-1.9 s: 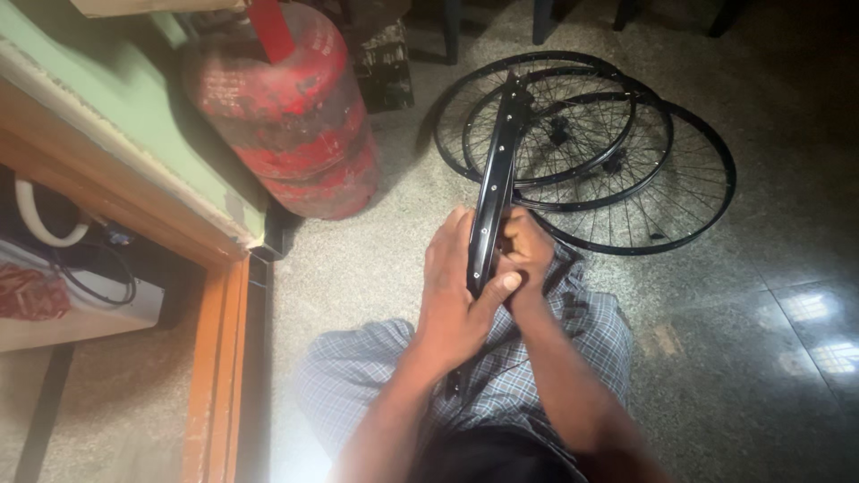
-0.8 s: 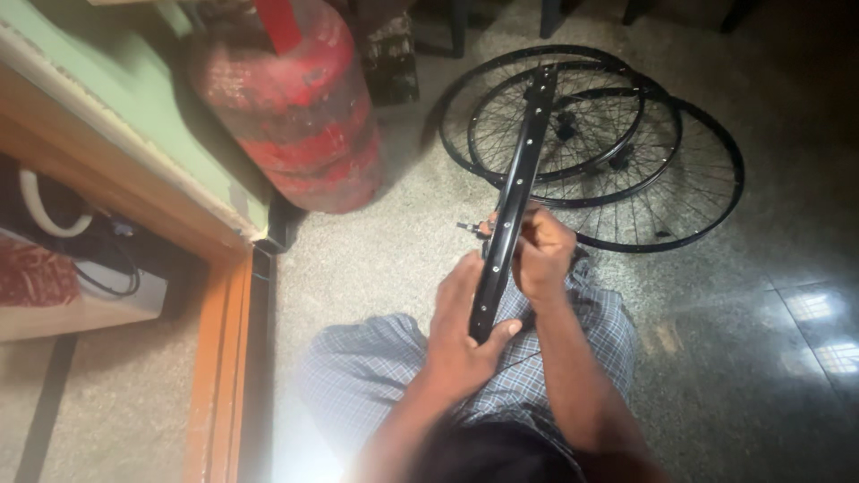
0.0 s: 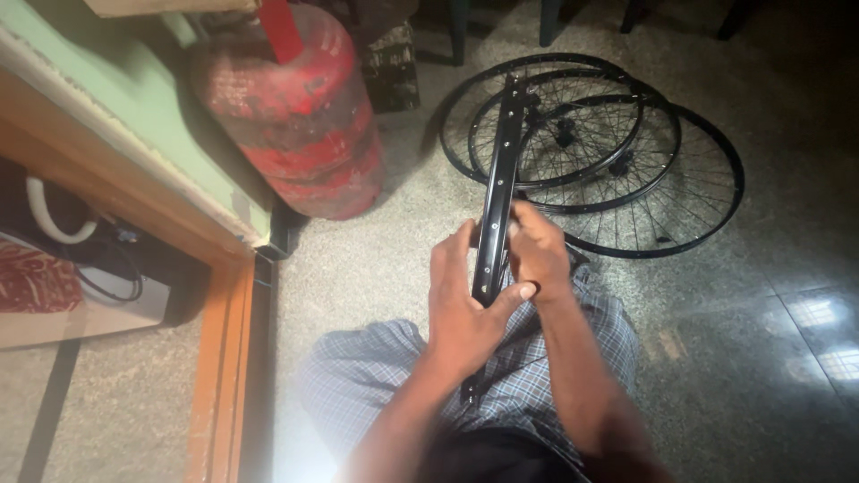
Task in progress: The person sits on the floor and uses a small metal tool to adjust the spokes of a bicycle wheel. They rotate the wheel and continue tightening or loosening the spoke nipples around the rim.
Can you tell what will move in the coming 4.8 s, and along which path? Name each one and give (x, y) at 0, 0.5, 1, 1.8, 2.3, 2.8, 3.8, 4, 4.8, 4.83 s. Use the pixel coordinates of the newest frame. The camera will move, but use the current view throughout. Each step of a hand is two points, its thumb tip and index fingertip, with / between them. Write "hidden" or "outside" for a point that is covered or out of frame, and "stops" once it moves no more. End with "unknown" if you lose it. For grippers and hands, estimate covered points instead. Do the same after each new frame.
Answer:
black spoked bicycle wheel: (493, 235) (492, 231) (494, 234) (486, 232) (487, 232) (493, 232) (485, 228) (487, 224) (498, 253) (501, 254)
small round metal spoke wrench: (513, 227) (512, 236) (512, 246) (510, 243) hidden hidden hidden hidden (588, 259) (581, 255)
left hand: (530, 292)/(464, 225) (526, 287)/(467, 224) (526, 290)/(477, 221) (517, 282)/(477, 212) (517, 280)/(465, 206) (522, 290)/(474, 211) (512, 282)/(467, 211) (519, 284)/(471, 211) (527, 343)/(482, 262) (522, 344)/(485, 264)
right hand: (507, 226)/(492, 206) (491, 215)/(511, 232) (511, 259)/(511, 253) (510, 254)/(516, 246) (493, 265)/(480, 251) (500, 271)/(478, 261) (488, 277)/(473, 249) (478, 265)/(489, 260) (551, 254)/(554, 237) (547, 259)/(549, 237)

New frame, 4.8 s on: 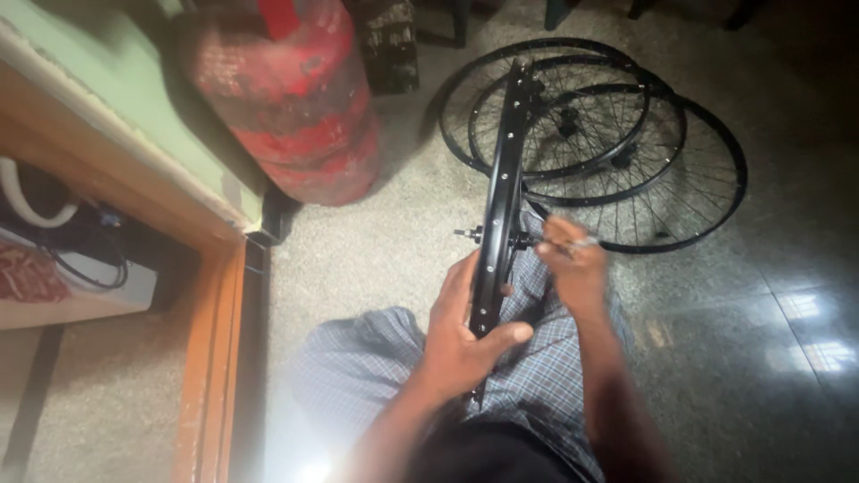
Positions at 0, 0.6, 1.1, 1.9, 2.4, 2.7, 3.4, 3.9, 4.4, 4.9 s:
black spoked bicycle wheel: (501, 237) (511, 248) (528, 245) (513, 243) (511, 244) (505, 242) (491, 253) (570, 229) (735, 285) (784, 344)
small round metal spoke wrench: (581, 243) (549, 262) hidden hidden hidden (537, 215) (522, 277) (619, 276) (766, 336) (807, 372)
left hand: (522, 326)/(485, 249) (488, 288)/(484, 234) (498, 210)/(488, 225) (483, 212)/(471, 219) (477, 210)/(464, 202) (544, 321)/(491, 238) (516, 320)/(507, 271) (533, 356)/(525, 286) (630, 311)/(617, 270) (638, 355)/(633, 330)
right hand: (547, 247)/(549, 225) (524, 280)/(532, 245) (545, 206)/(543, 214) (535, 230)/(531, 238) (537, 231)/(536, 229) (527, 223)/(527, 226) (508, 277)/(496, 283) (600, 274)/(583, 273) (738, 316)/(726, 320) (780, 344)/(789, 358)

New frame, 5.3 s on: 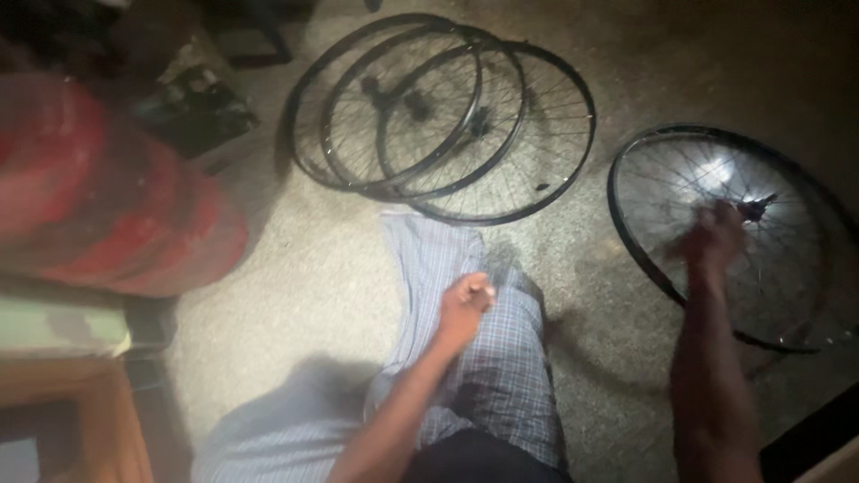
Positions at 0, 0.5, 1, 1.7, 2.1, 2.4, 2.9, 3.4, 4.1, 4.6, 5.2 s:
black spoked bicycle wheel: (741, 228) (720, 229) stops
black spoked bicycle wheel: (384, 102) (384, 102) (384, 102) (403, 100) (382, 127) (387, 173) (439, 277) (458, 298) (443, 300) (441, 302) (412, 301)
small round metal spoke wrench: (586, 226) (441, 200) (415, 152) (444, 140) (462, 133) (515, 177) (594, 274) (613, 297) (610, 267) (573, 281) (521, 277)
left hand: (491, 289)/(490, 277) (379, 345)/(372, 341) (400, 321)/(395, 317) (396, 324)/(392, 321) (372, 310)/(386, 312) (326, 326)/(353, 305) (362, 336)/(343, 322) (371, 348)/(347, 328) (352, 370)/(319, 352) (338, 346)/(318, 329) (335, 348)/(316, 334)
right hand: (701, 204)/(706, 212) (433, 216)/(439, 209) (396, 169)/(412, 154) (413, 139)/(423, 139) (449, 144)/(452, 148) (500, 200)/(511, 201) (581, 285)/(594, 293) (599, 315)/(603, 308) (590, 284)/(594, 277) (557, 302)/(565, 291) (512, 285)/(514, 280)

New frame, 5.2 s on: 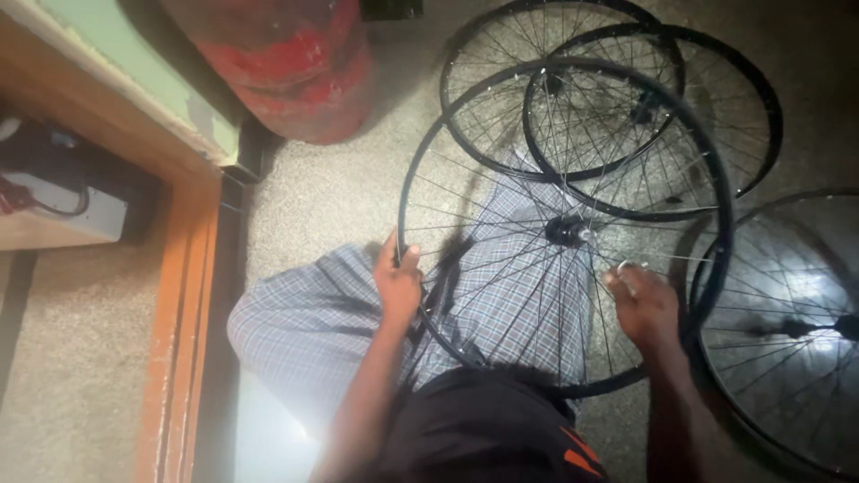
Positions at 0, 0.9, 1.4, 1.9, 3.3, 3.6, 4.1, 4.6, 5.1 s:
black spoked bicycle wheel: (566, 231) (549, 217) (556, 225) (561, 225) (571, 236) (566, 223) (534, 211) (537, 210) (545, 230)
small round metal spoke wrench: (627, 268) (464, 226) (443, 239) (441, 251) (464, 268) (495, 275) (465, 197) (467, 203) (472, 224)
left hand: (417, 247)/(403, 227) (406, 250)/(398, 244) (406, 247)/(412, 236) (416, 248)/(413, 233) (428, 252)/(410, 231) (434, 250)/(416, 225) (428, 265)/(410, 241) (426, 262)/(414, 245) (411, 250)/(396, 235)
right hand: (615, 272)/(616, 269) (459, 239)/(468, 238) (442, 242)/(452, 242) (439, 256)/(447, 250) (466, 274)/(472, 275) (493, 283)/(494, 279) (464, 200)/(469, 200) (466, 206)/(476, 206) (471, 226)/(482, 226)

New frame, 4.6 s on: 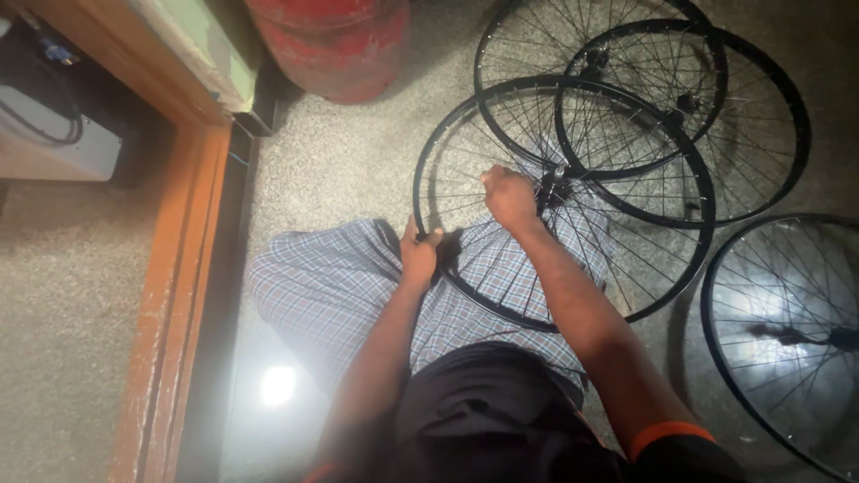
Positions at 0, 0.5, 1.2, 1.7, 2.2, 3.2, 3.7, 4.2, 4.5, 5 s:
black spoked bicycle wheel: (558, 192) (565, 212) (613, 228) (605, 235) (600, 229) (593, 219) (594, 224) stops
small round metal spoke wrench: (486, 176) (491, 197) (524, 225) (516, 230) (515, 226) (471, 241) (455, 242) (460, 256) stops
left hand: (439, 231)/(426, 212) (424, 218)/(409, 200) (455, 237)/(442, 214) (454, 218)/(449, 204) (456, 239)/(443, 219) (431, 232)/(439, 231) (430, 217)/(438, 205) (442, 219)/(451, 217) stops
right hand: (484, 179)/(494, 180) (491, 199)/(501, 201) (522, 225)/(532, 228) (515, 233)/(525, 235) (511, 228)/(518, 227) (471, 245)/(474, 235) (462, 242)/(458, 234) (465, 265)/(465, 249) (463, 256)/(468, 250) (462, 272)/(452, 240)

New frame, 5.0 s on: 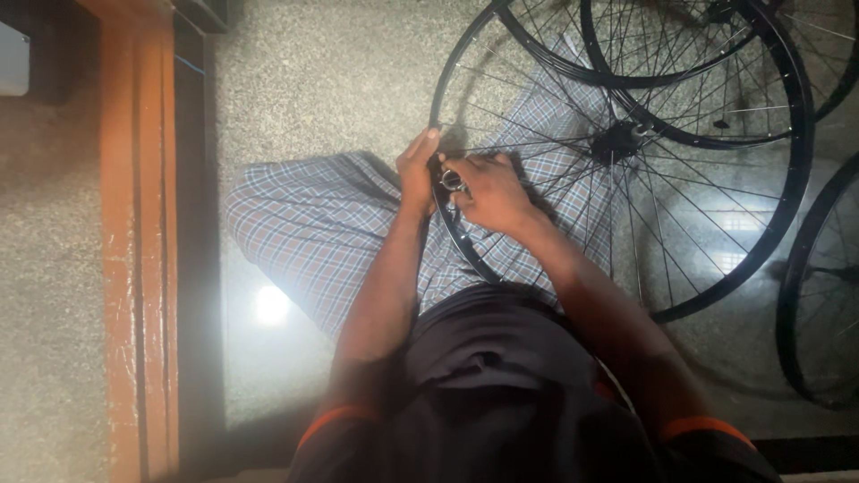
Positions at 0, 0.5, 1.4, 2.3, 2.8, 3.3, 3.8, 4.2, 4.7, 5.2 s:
small round metal spoke wrench: (451, 180) (458, 175) (460, 182) (459, 189) (461, 192) (457, 196) (458, 205) (466, 204) (479, 202) (484, 201)
left hand: (432, 132)/(441, 127) (431, 131)/(438, 124) (429, 137)/(437, 136) (412, 140)/(442, 158) (424, 138)/(435, 130) (444, 139)/(435, 112) (444, 144)/(428, 114) (444, 143)/(431, 114) (456, 136)/(440, 106) (438, 131)/(438, 109)
right hand: (456, 197)/(446, 159) (468, 182)/(467, 173) (454, 185)/(459, 172) (454, 190)/(456, 175) (470, 196)/(464, 185) (467, 208)/(465, 195) (470, 220)/(468, 211) (464, 209)/(472, 196) (469, 207)/(483, 197) (483, 202)/(487, 194)

